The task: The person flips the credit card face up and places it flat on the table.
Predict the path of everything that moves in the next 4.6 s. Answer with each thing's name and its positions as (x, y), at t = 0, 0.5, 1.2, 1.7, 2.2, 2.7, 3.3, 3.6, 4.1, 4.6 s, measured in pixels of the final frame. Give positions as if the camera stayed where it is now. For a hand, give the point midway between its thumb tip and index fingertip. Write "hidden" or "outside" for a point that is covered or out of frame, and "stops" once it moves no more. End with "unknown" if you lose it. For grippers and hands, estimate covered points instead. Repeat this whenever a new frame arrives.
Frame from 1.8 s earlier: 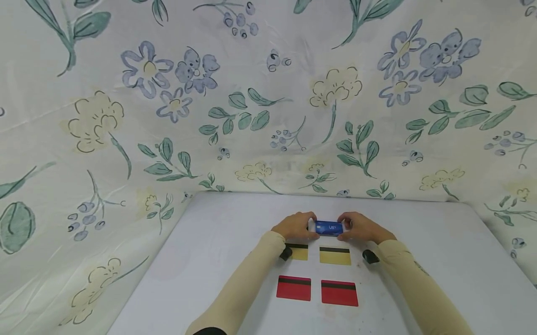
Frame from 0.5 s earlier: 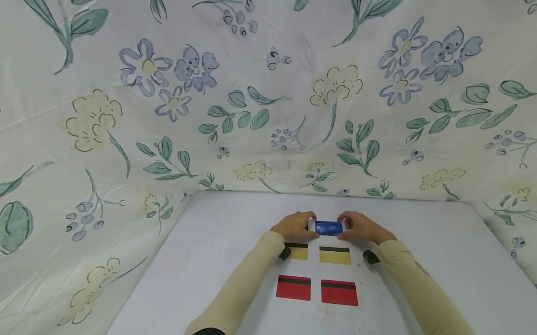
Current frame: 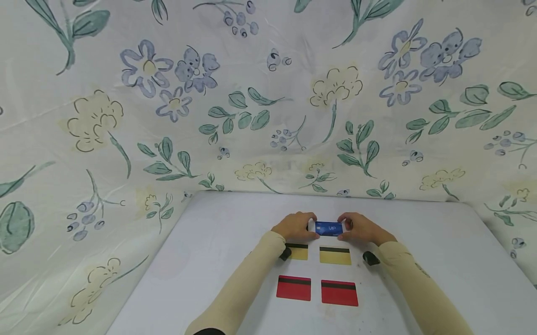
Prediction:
left hand: (303, 227) (303, 228) (294, 228) (283, 235) (283, 240) (276, 240) (272, 244) (272, 246) stops
right hand: (323, 229) (321, 228) (313, 225) (306, 229) (300, 233) (296, 239) (294, 244) (293, 247) stops

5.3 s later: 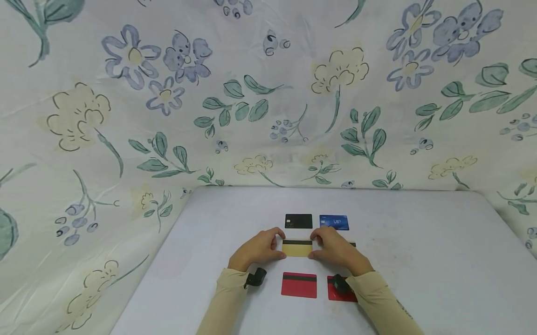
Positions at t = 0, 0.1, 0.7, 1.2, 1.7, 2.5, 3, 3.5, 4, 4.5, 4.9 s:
left hand: (272, 246) (271, 246) (272, 246) (272, 246) (272, 246) (272, 246) (276, 246) (281, 242) (286, 243) stops

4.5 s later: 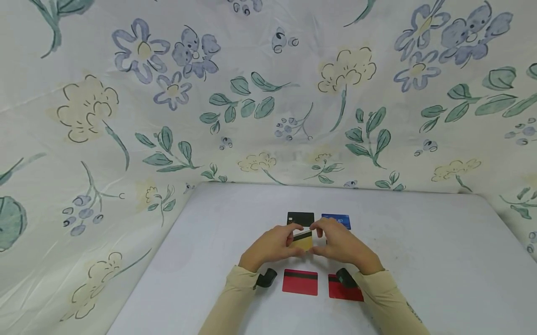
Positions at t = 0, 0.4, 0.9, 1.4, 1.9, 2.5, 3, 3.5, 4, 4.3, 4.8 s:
left hand: (290, 241) (292, 241) (292, 242) (292, 241) (292, 240) (293, 239) (293, 238) (287, 233) (283, 232) (280, 232) (277, 233)

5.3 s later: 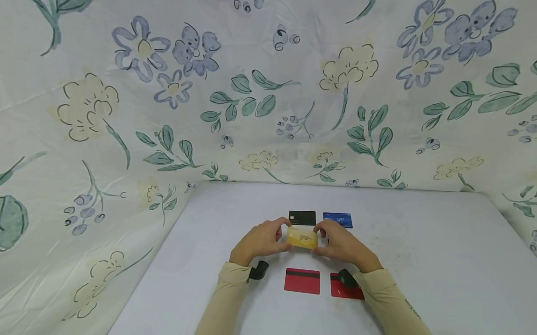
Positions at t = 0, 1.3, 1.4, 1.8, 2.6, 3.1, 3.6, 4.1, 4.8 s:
left hand: (278, 236) (277, 243) (277, 243) (277, 244) (277, 244) (278, 243) (285, 234) (300, 232) (315, 240)
right hand: (299, 242) (298, 245) (298, 245) (298, 245) (298, 245) (299, 242) (311, 228) (331, 225) (336, 237)

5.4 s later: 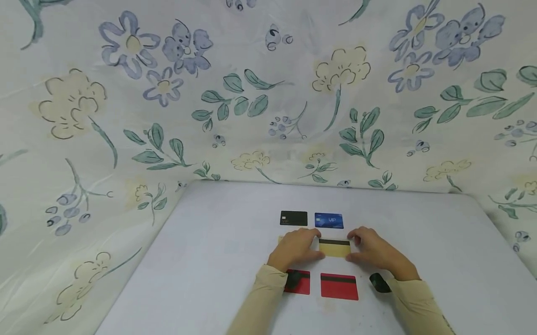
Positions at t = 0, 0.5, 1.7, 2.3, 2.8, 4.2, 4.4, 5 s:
left hand: (307, 245) (307, 248) (307, 247) (310, 246) (315, 243) (324, 242) stops

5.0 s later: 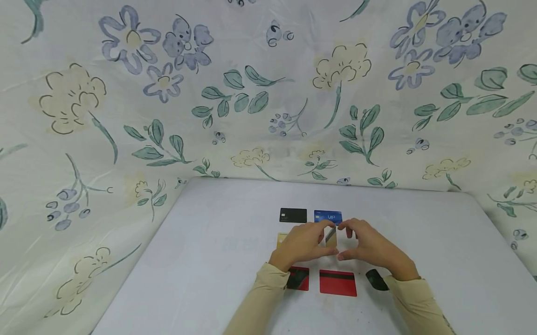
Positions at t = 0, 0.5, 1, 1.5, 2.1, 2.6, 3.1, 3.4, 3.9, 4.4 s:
left hand: (321, 238) (322, 237) (323, 238) (322, 237) (316, 231) (311, 230) (308, 231) (307, 232) (305, 235) (304, 239)

